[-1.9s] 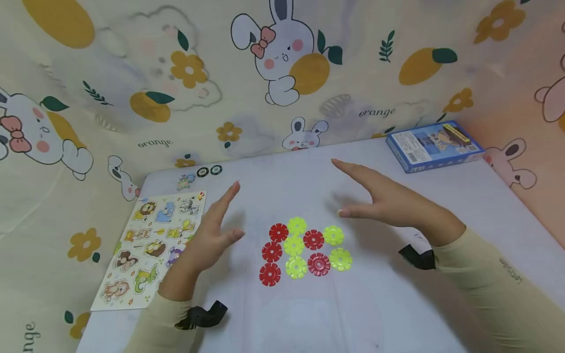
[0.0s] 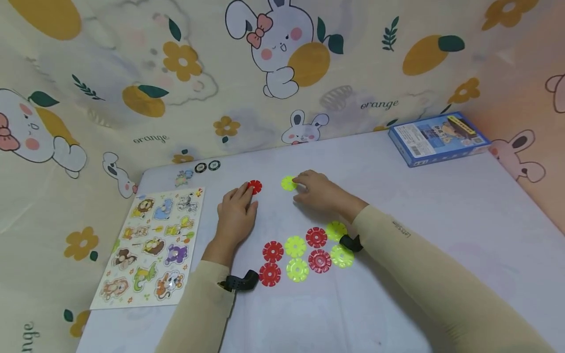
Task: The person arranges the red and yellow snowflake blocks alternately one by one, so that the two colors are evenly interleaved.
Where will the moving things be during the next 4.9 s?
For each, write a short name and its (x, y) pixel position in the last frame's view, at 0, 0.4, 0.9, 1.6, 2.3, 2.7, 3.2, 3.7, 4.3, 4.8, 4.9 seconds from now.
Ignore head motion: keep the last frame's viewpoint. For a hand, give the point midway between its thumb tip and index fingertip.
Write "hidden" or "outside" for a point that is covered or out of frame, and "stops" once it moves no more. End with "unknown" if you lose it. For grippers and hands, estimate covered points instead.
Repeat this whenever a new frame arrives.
yellow snowflake block: (290, 183) (281, 184) (270, 186) stops
red snowflake block: (316, 237) (316, 237) (316, 237) (316, 237) (316, 237) (316, 237) (318, 239) (320, 210) (299, 186) (289, 182) (287, 181)
left hand: (260, 194) (261, 195) (263, 195) (263, 196) (274, 199) (275, 199) unknown
right hand: (299, 190) (290, 197) (278, 201) unknown

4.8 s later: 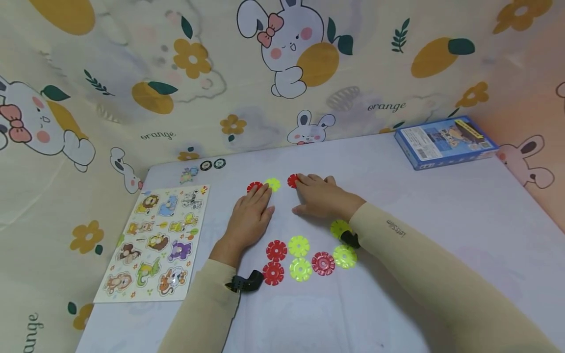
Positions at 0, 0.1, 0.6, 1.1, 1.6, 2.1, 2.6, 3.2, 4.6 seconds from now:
yellow snowflake block: (340, 229) (340, 229) (340, 229) (340, 229) (340, 229) (340, 229) (340, 229) (333, 214) (305, 180)

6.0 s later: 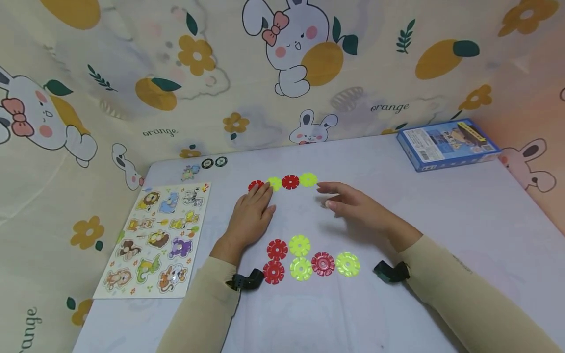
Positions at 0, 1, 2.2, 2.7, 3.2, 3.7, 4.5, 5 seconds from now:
red snowflake block: (323, 263) (326, 257) (327, 178) stops
yellow snowflake block: (348, 264) (348, 264) (348, 264) (348, 264) (348, 264) (357, 265) (352, 198) (349, 177)
right hand: (327, 196) (327, 255) (330, 190) (327, 191) (341, 192) (355, 265) (357, 191) (356, 180)

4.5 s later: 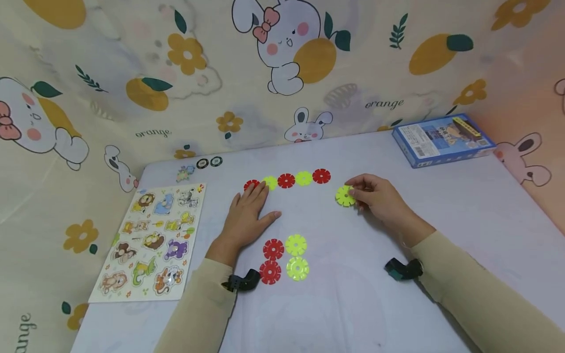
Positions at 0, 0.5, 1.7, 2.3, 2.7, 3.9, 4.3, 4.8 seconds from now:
yellow snowflake block: (346, 196) (344, 175) (337, 174) stops
red snowflake block: (274, 249) (274, 249) (274, 249) (274, 249) (274, 249) (274, 250) (286, 232) (352, 182)
right hand: (353, 189) (351, 178) (336, 188) (331, 187) (297, 227) (279, 250) (291, 227) (358, 175)

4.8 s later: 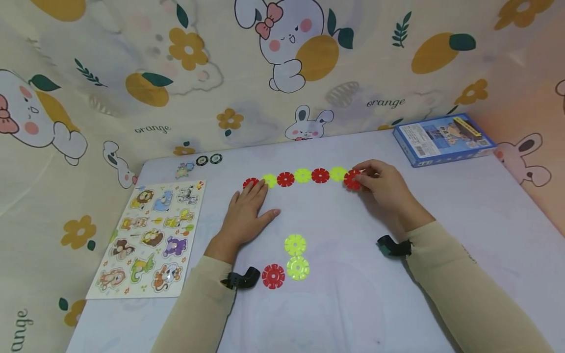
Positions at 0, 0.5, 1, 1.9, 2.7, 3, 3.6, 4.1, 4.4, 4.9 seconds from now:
yellow snowflake block: (295, 245) (295, 245) (295, 245) (295, 245) (295, 245) (299, 245) (346, 185) (380, 172) stops
right hand: (359, 173) (363, 182) (358, 185) (347, 169) (299, 233) (303, 243) (352, 178) (391, 166) (378, 183) (374, 184)

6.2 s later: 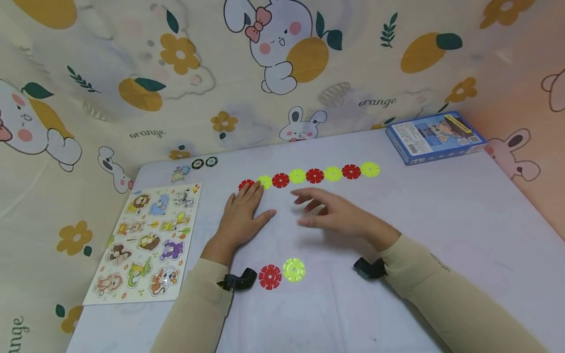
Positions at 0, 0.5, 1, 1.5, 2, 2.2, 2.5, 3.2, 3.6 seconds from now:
red snowflake block: (270, 277) (271, 280) (282, 284) (293, 254) (390, 173) (392, 170) (390, 169) (385, 167) hidden
right hand: (301, 208) (275, 288) (276, 288) (291, 252) (393, 167) (402, 165) (388, 182) (379, 182) unknown

